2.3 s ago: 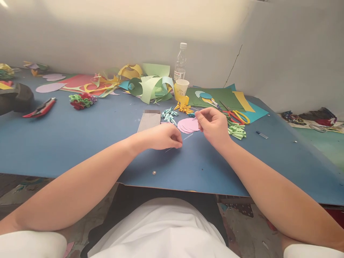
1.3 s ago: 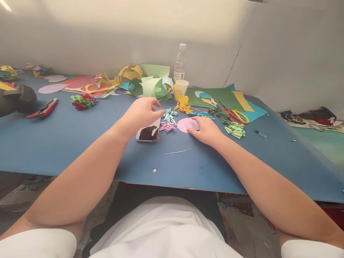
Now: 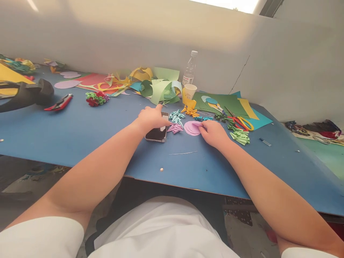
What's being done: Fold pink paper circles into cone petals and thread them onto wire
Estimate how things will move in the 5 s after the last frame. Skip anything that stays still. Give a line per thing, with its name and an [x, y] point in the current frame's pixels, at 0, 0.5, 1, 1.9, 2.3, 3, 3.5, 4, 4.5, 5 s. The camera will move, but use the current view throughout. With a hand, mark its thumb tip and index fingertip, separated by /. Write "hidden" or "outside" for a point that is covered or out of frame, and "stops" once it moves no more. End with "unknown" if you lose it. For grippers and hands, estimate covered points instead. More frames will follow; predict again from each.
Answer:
pink paper circle: [195, 128] [194, 128] [194, 128] [194, 119] [193, 124] [196, 123] stops
left hand: [174, 124]/[161, 107] [160, 130]/[157, 111] [160, 129]/[157, 112] [196, 120]/[194, 119] [196, 124]/[194, 130] [196, 130]/[193, 133] [195, 129]/[191, 132] [193, 125]/[191, 129] [193, 127]/[193, 130] [195, 129]/[190, 132]
right hand: [202, 127]/[200, 132] [202, 127]/[199, 131] [201, 127]/[199, 131] [199, 122]/[195, 121] [198, 125]/[196, 129] unknown

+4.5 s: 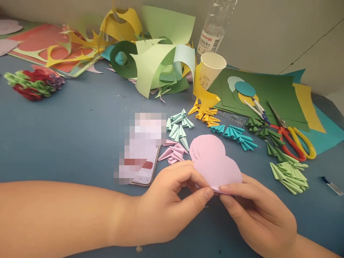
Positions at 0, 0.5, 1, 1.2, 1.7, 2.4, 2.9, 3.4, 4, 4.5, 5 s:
pink paper circle: [218, 173] [220, 181] [214, 177] [210, 171] [212, 170] [211, 171] [209, 180] [207, 178] [202, 174] [211, 188] [206, 189]
left hand: [210, 189]/[210, 196] [216, 200]/[201, 207] [211, 194]/[196, 200] [210, 190]/[198, 197] [206, 181]/[195, 193] [204, 181]/[191, 191] [211, 190]/[208, 176] [206, 186]/[204, 185] [206, 183]/[202, 184] [210, 194]/[208, 203] [209, 194]/[198, 209]
right hand: [224, 196]/[221, 192] [224, 197]/[222, 203] [215, 192]/[216, 200] [216, 184]/[217, 193] [215, 182]/[219, 193] [213, 185]/[220, 194] [214, 187]/[237, 183] [209, 188]/[218, 172] [223, 168]/[237, 154] [216, 191]/[220, 202] [223, 179]/[227, 186]

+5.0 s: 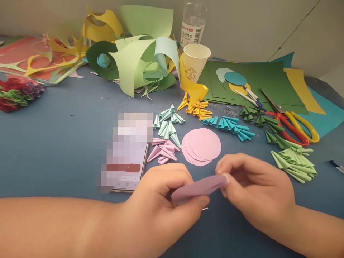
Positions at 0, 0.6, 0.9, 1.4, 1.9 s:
pink paper circle: [199, 188] [197, 201] [197, 217] [201, 210] [214, 222]
left hand: [203, 195]/[191, 214] [207, 206]/[197, 222] [207, 205]/[197, 224] [191, 174]/[180, 198] [217, 195]/[194, 200]
right hand: [218, 174]/[223, 182] [216, 196]/[217, 210] [217, 211]/[221, 224] [225, 195]/[240, 206] [218, 240]/[212, 215]

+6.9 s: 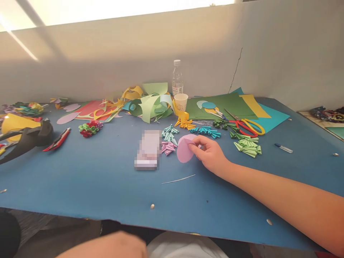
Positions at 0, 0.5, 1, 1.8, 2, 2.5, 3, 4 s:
pink paper circle: [185, 150] [186, 146] [180, 149] [180, 151] [180, 152] [180, 154] stops
right hand: [188, 145]/[190, 149] [190, 146]/[192, 150] [193, 150]/[187, 147] [186, 152]/[188, 156] [185, 152]/[189, 156] [185, 152]/[190, 153] [186, 154]/[186, 147] [183, 160]/[184, 151]

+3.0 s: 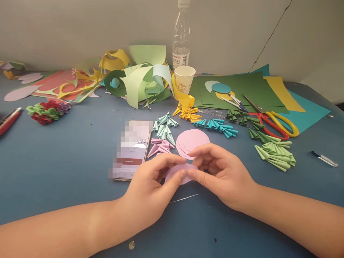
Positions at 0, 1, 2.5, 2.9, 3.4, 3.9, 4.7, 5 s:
pink paper circle: [182, 173] [184, 172] [189, 183] [189, 183] [190, 183] [189, 183] [186, 178] [188, 178]
left hand: [184, 170]/[186, 165] [180, 165]/[183, 162] [186, 174]/[186, 177] [185, 175]/[185, 180] [186, 175]/[186, 180] [186, 174]/[186, 175] stops
right hand: [189, 172]/[189, 158] [185, 184]/[187, 166] [190, 169]/[194, 173] [190, 169]/[194, 174] [190, 170]/[192, 174] [190, 171]/[193, 174] [193, 173]/[192, 155] [192, 172]/[192, 159]

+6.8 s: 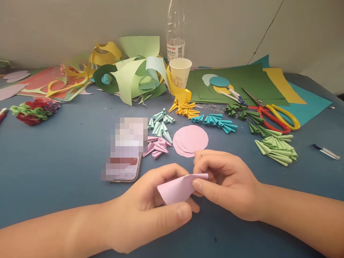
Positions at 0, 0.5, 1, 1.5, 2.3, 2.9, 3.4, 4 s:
pink paper circle: [180, 188] [179, 185] [182, 196] [183, 198] [179, 193] [169, 193] [177, 185] [187, 182]
left hand: [193, 202]/[194, 194] [187, 188]/[186, 201] [182, 195]/[186, 207] [182, 199]/[185, 209] [173, 191]/[177, 205] [168, 190]/[168, 203] [176, 185]/[178, 199] [182, 191]/[180, 205]
right hand: [194, 183]/[203, 188] [193, 185]/[197, 190] [194, 195]/[195, 198] [195, 194]/[195, 202] [198, 188]/[196, 194] [201, 178]/[202, 185] [195, 196]/[196, 201] [197, 191]/[198, 197]

